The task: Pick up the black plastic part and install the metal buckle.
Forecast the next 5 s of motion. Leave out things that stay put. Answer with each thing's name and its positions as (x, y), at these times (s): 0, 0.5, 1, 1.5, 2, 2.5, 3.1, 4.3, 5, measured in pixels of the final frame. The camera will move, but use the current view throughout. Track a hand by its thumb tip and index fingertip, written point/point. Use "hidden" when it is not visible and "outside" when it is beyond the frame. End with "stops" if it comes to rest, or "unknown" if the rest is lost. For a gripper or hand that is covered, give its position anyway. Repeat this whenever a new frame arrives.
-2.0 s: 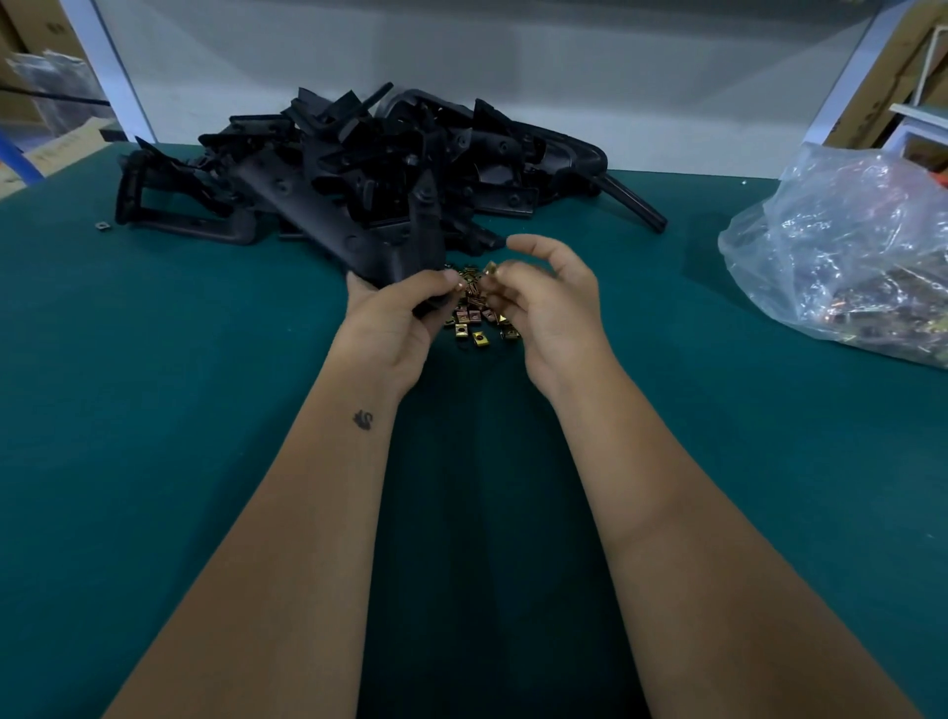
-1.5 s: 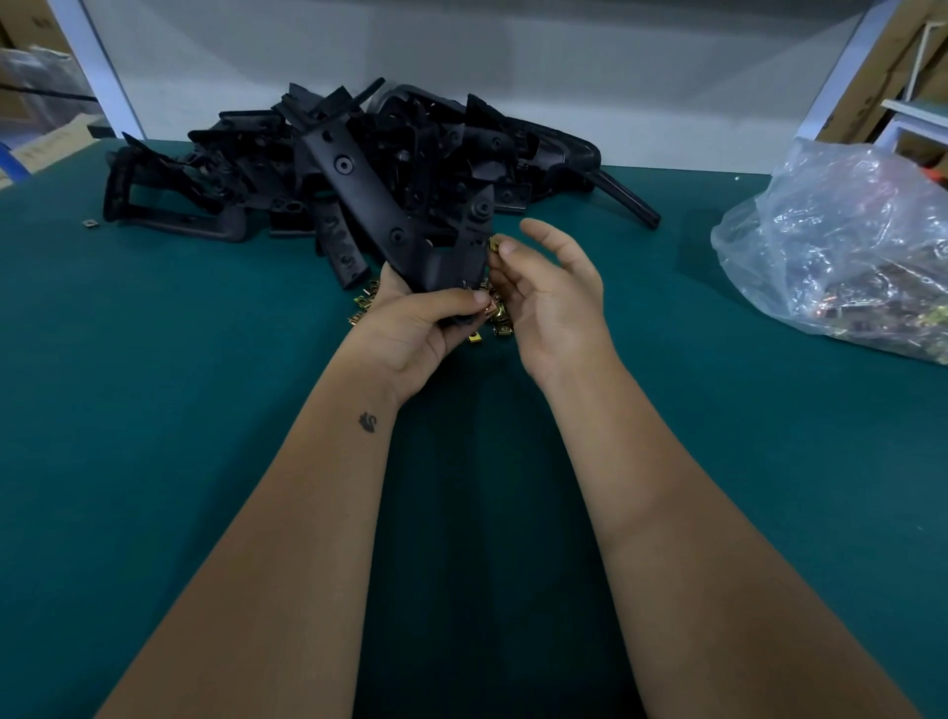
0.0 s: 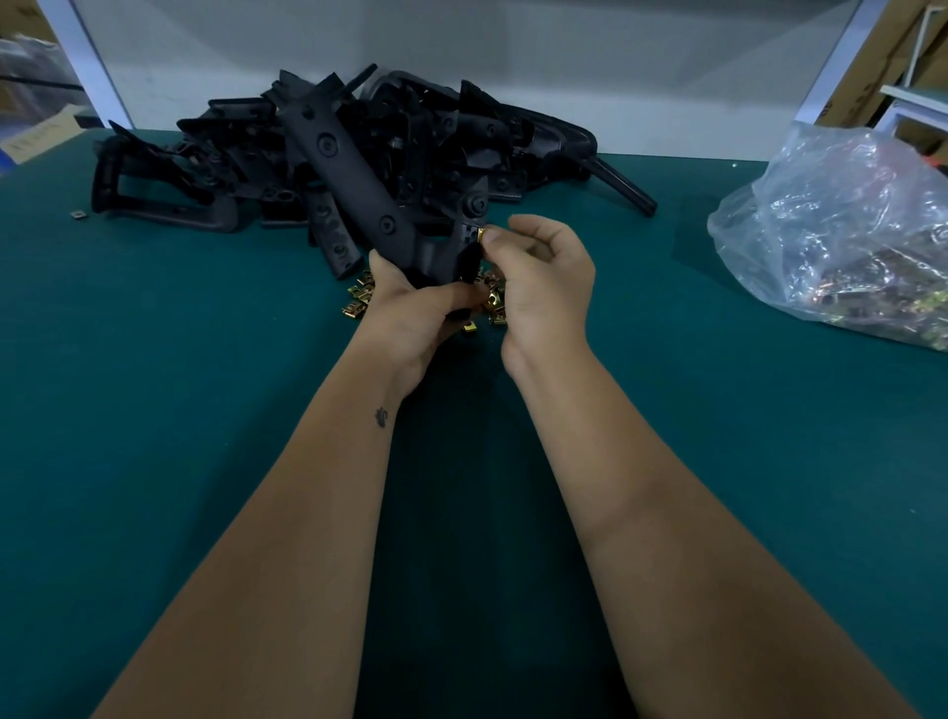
black plastic L-shaped part: (388, 224) (385, 224) (338, 232) (338, 242) (352, 235) (363, 226) (373, 222) (416, 230) outside
small brass metal buckle: (481, 233) (468, 230) (409, 205) (401, 197) (422, 199) (438, 199) (454, 191) (503, 204) outside
small brass metal buckle: hidden hidden (443, 256) (458, 252) (466, 253) (459, 248) (474, 241) (516, 252) outside
left hand: (486, 298)/(426, 242) (483, 293)/(442, 237) (440, 259)/(400, 233) (403, 231)/(423, 236) (416, 255)/(435, 246) (427, 264)/(447, 243) (461, 263)/(442, 221) (443, 242)/(447, 229) outside
right hand: (484, 240)/(505, 227) (469, 234)/(489, 223) (450, 256)/(445, 256) (459, 264)/(457, 243) (467, 264)/(456, 239) (458, 254)/(470, 248) (468, 248)/(484, 251) (490, 242)/(488, 261) outside

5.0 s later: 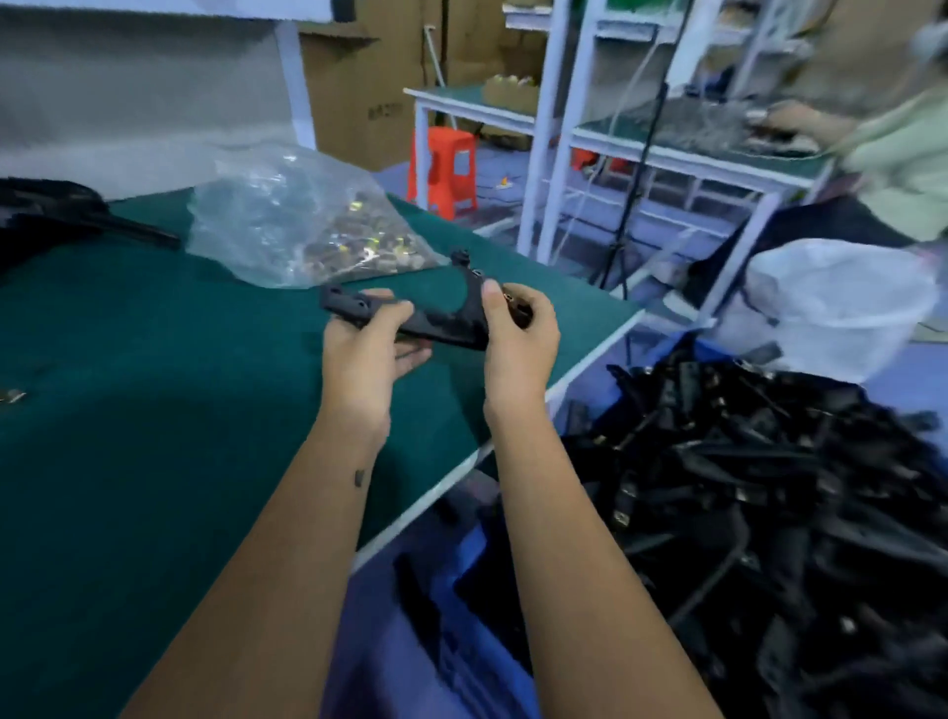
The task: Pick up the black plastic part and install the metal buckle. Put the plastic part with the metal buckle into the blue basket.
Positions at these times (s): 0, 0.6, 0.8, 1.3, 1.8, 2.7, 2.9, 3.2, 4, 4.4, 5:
black plastic L-shaped part: (430, 322) (857, 394) (817, 417) hidden hidden hidden hidden hidden hidden hidden hidden
left hand: (401, 306)/(393, 299) (682, 408)/(688, 399) (638, 390)/(655, 384) (296, 318)/(309, 299) outside outside outside outside outside outside outside
right hand: (489, 283)/(494, 295) (871, 376)/(889, 383) (829, 438)/(857, 442) (347, 270)/(361, 229) outside outside outside outside outside outside outside

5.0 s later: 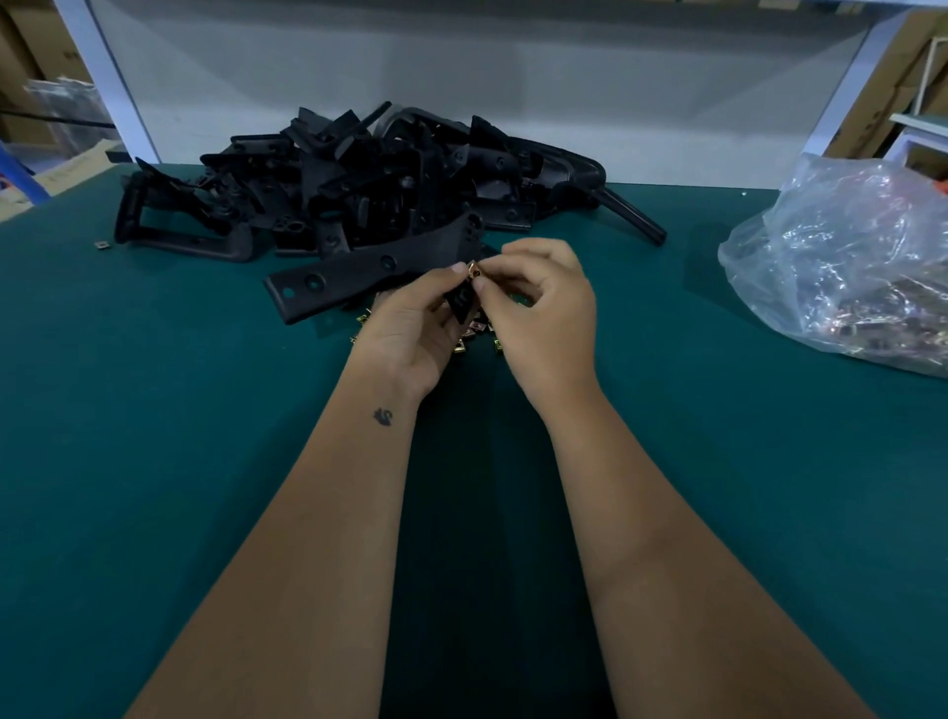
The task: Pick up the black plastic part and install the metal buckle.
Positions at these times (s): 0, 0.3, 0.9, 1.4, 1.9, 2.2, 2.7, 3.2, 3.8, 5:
black plastic L-shaped part: (393, 262) (388, 271) (369, 264) (436, 291) (435, 320) (435, 320) (435, 320) (407, 318) (405, 310) (406, 309)
small brass metal buckle: (472, 270) (467, 278) (473, 274) (485, 268) (465, 274) (463, 278) (507, 268) (504, 283) (486, 269) (478, 268)
left hand: (467, 273)/(467, 271) (458, 269)/(466, 268) (436, 256)/(428, 261) (416, 247)/(421, 337) (449, 278)/(469, 256) (450, 273)/(464, 258) (394, 249)/(405, 244) (440, 322)/(439, 270) (435, 321)/(449, 210) (439, 327)/(450, 215)
right hand: (482, 277)/(480, 263) (473, 285)/(473, 269) (482, 278)/(476, 270) (495, 280)/(489, 270) (478, 282)/(471, 276) (473, 284)/(466, 279) (518, 276)/(512, 267) (506, 290)/(507, 275) (482, 272)/(485, 270) (484, 262)/(480, 279)

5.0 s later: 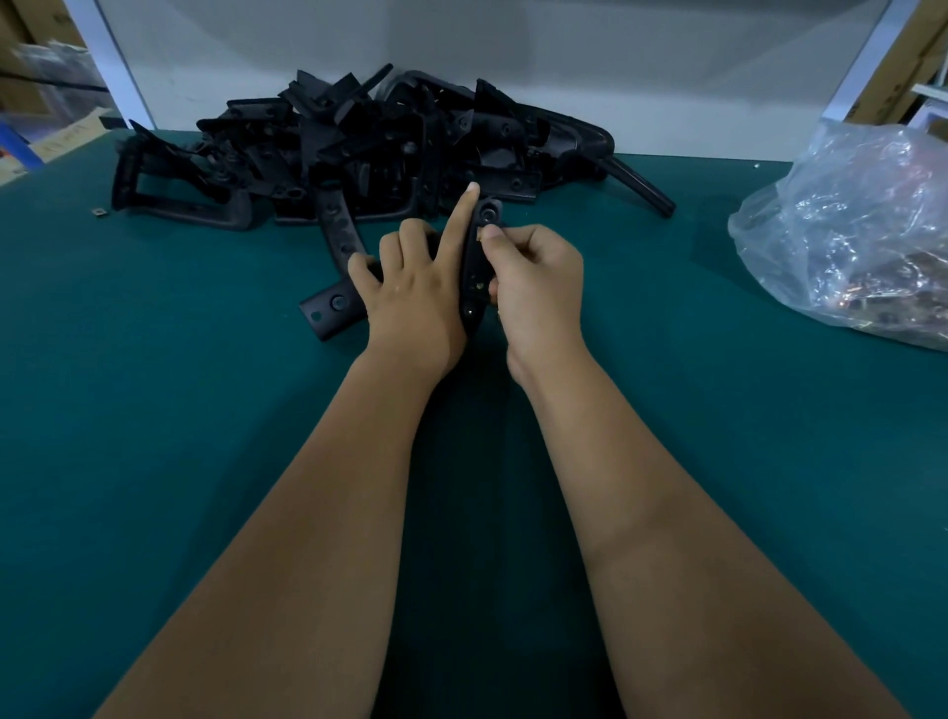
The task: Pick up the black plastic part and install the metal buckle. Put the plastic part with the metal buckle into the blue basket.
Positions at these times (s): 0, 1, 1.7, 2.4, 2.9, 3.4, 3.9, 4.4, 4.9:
black plastic L-shaped part: (407, 270) (389, 240) (401, 247) (396, 246) (400, 252) (412, 232) (902, 324) outside outside
small brass metal buckle: (481, 234) (443, 193) (454, 208) (450, 203) (456, 211) (467, 195) (825, 250) outside outside
small brass metal buckle: hidden (477, 257) (467, 254) (473, 250) (457, 256) (473, 250) (817, 310) outside outside
left hand: (442, 296)/(453, 180) (416, 242)/(388, 209) (429, 251)/(395, 240) (428, 248)/(397, 242) (427, 254)/(404, 258) (424, 245)/(406, 221) (689, 330)/(681, 325) outside outside
right hand: (488, 228)/(483, 246) (480, 254)/(478, 251) (471, 250)/(469, 255) (473, 251)/(471, 258) (457, 257)/(466, 274) (441, 246)/(451, 286) (779, 295)/(803, 305) outside unknown

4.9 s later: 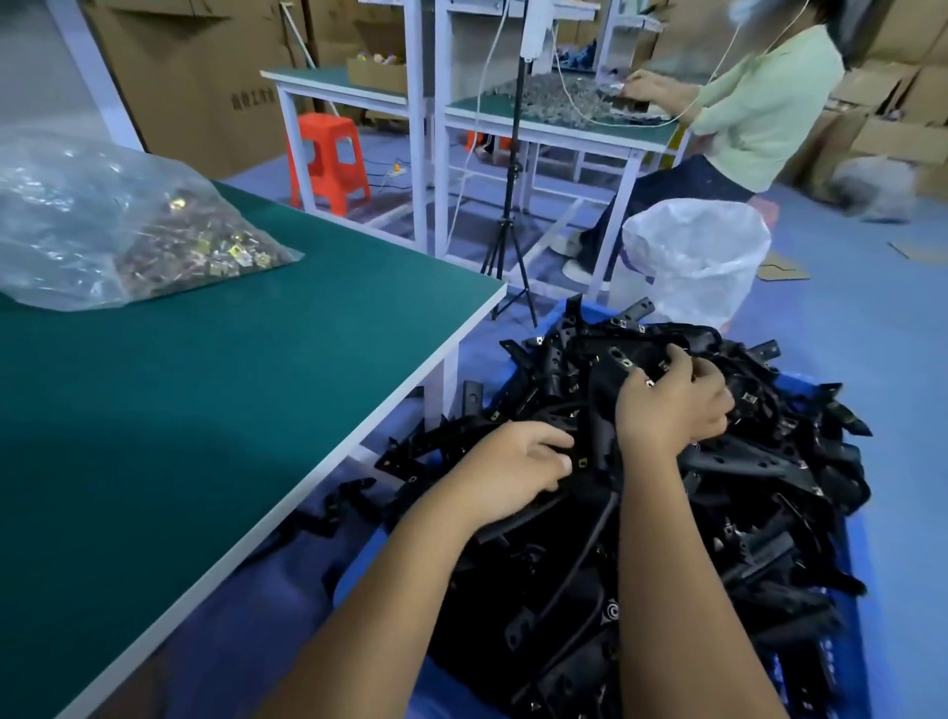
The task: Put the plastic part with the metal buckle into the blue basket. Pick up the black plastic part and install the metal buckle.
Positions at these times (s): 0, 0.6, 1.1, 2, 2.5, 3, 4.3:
left hand: (565, 455)/(578, 437) (33, 364)/(58, 348) outside outside outside outside outside
right hand: (642, 370)/(668, 351) (103, 327)/(103, 281) outside outside outside outside outside

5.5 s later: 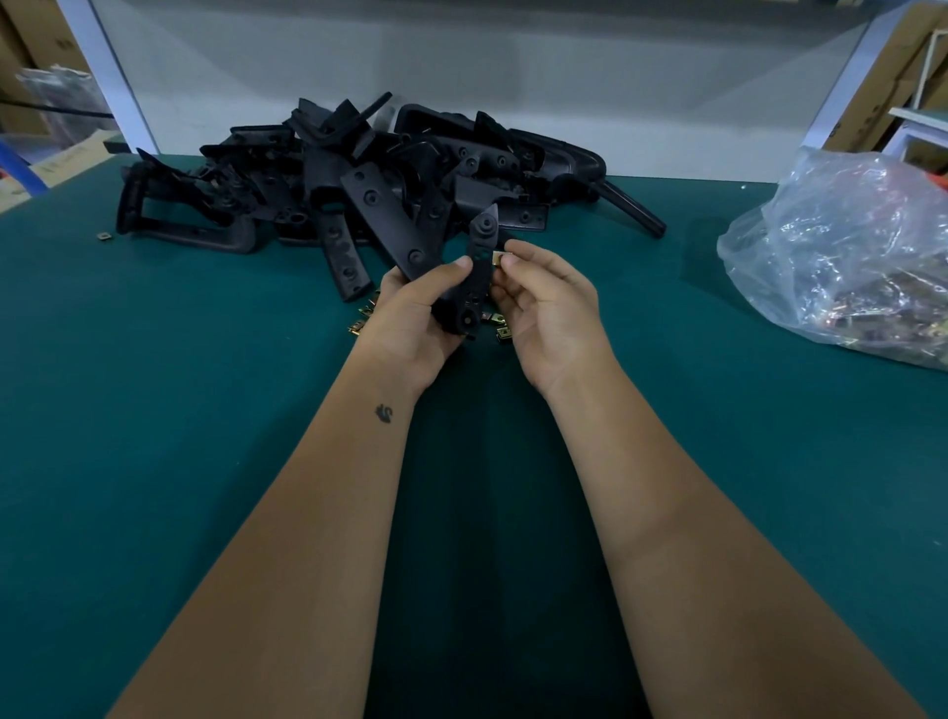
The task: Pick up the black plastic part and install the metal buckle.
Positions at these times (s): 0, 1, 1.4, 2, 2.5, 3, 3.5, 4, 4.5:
black plastic L-shaped part: (416, 255) (409, 245) (349, 251) (358, 255) (390, 251) (386, 251) (393, 250) stops
small brass metal buckle: (498, 258) (486, 243) (408, 215) (414, 217) (454, 223) (450, 222) (461, 221) (468, 221) (472, 221)
small copper-toned metal buckle: hidden hidden hidden (470, 275) (479, 270) (474, 269) (481, 269) (488, 267) (489, 268)
left hand: (469, 265)/(449, 257) (471, 260)/(443, 246) (407, 240)/(398, 237) (413, 246)/(421, 236) (447, 276)/(453, 251) (447, 273)/(443, 248) (458, 269)/(442, 244) (466, 273)/(449, 242) (467, 279)/(442, 241)
right hand: (497, 267)/(503, 249) (494, 249)/(503, 240) (444, 320)/(443, 314) (474, 283)/(462, 264) (479, 268)/(488, 262) (478, 264)/(477, 265) (482, 265)/(489, 272) stops

